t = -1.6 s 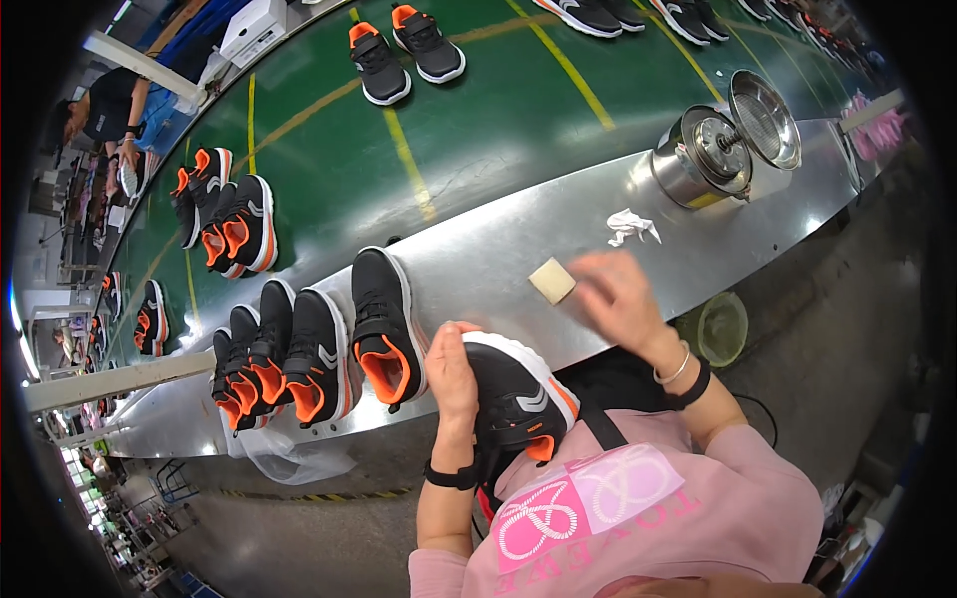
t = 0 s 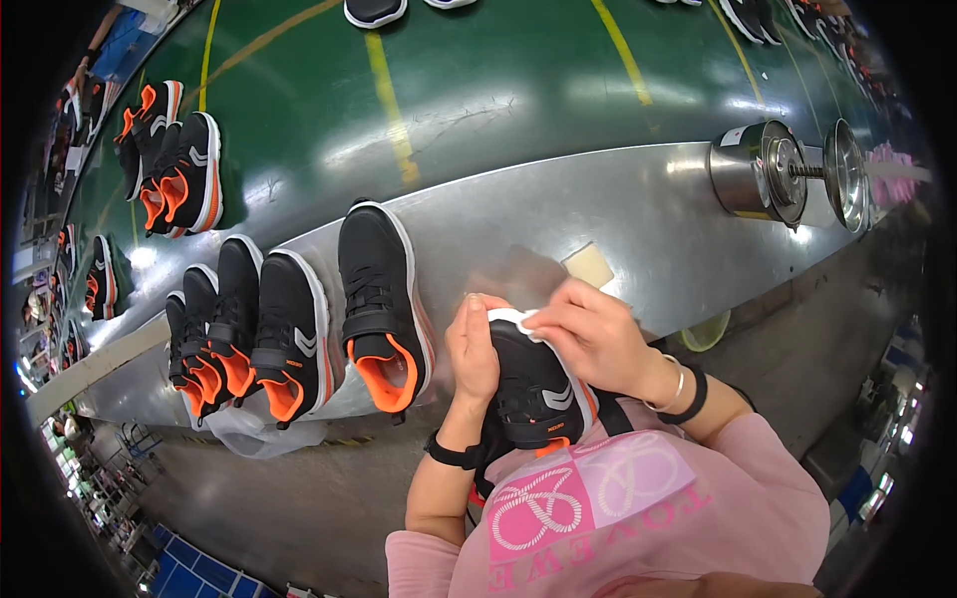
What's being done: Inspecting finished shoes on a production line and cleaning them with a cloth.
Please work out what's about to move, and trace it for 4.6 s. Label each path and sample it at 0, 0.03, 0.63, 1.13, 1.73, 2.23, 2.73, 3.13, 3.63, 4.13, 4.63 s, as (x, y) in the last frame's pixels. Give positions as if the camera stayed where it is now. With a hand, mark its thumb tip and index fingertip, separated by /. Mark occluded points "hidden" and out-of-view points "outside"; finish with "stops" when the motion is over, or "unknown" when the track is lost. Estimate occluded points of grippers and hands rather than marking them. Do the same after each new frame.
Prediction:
black and orange sneaker, right foot: (534, 383) (535, 383) (536, 383) (540, 377) (476, 290) (490, 283) (498, 267) (516, 255) (521, 253) stops
black and orange sneaker, left foot: (383, 305) (383, 305) (383, 305) (383, 305) (383, 305) (391, 290) (422, 282) (426, 269) (430, 273) (432, 277) (437, 280)
small white cloth: (523, 321) (514, 319) (486, 316) (593, 288) (625, 247) (641, 244) stops
left hand: (471, 298)/(505, 311) (471, 299)/(505, 311) (468, 300)/(501, 307) (476, 282)/(508, 296) (403, 272)/(377, 244) (400, 339)/(363, 308) (402, 349)/(390, 307) (413, 345)/(389, 299) (421, 348)/(402, 305) (425, 354)/(406, 317) (436, 357)/(416, 324)
right hand: (541, 326)/(532, 322) (534, 323)/(524, 318) (507, 310)/(498, 304) (603, 299)/(596, 291) (635, 275)/(629, 256) (573, 297)/(549, 264) (561, 302)/(547, 252) (570, 290)/(556, 233) (574, 294)/(558, 241) (572, 303)/(560, 250) (574, 307)/(562, 253)

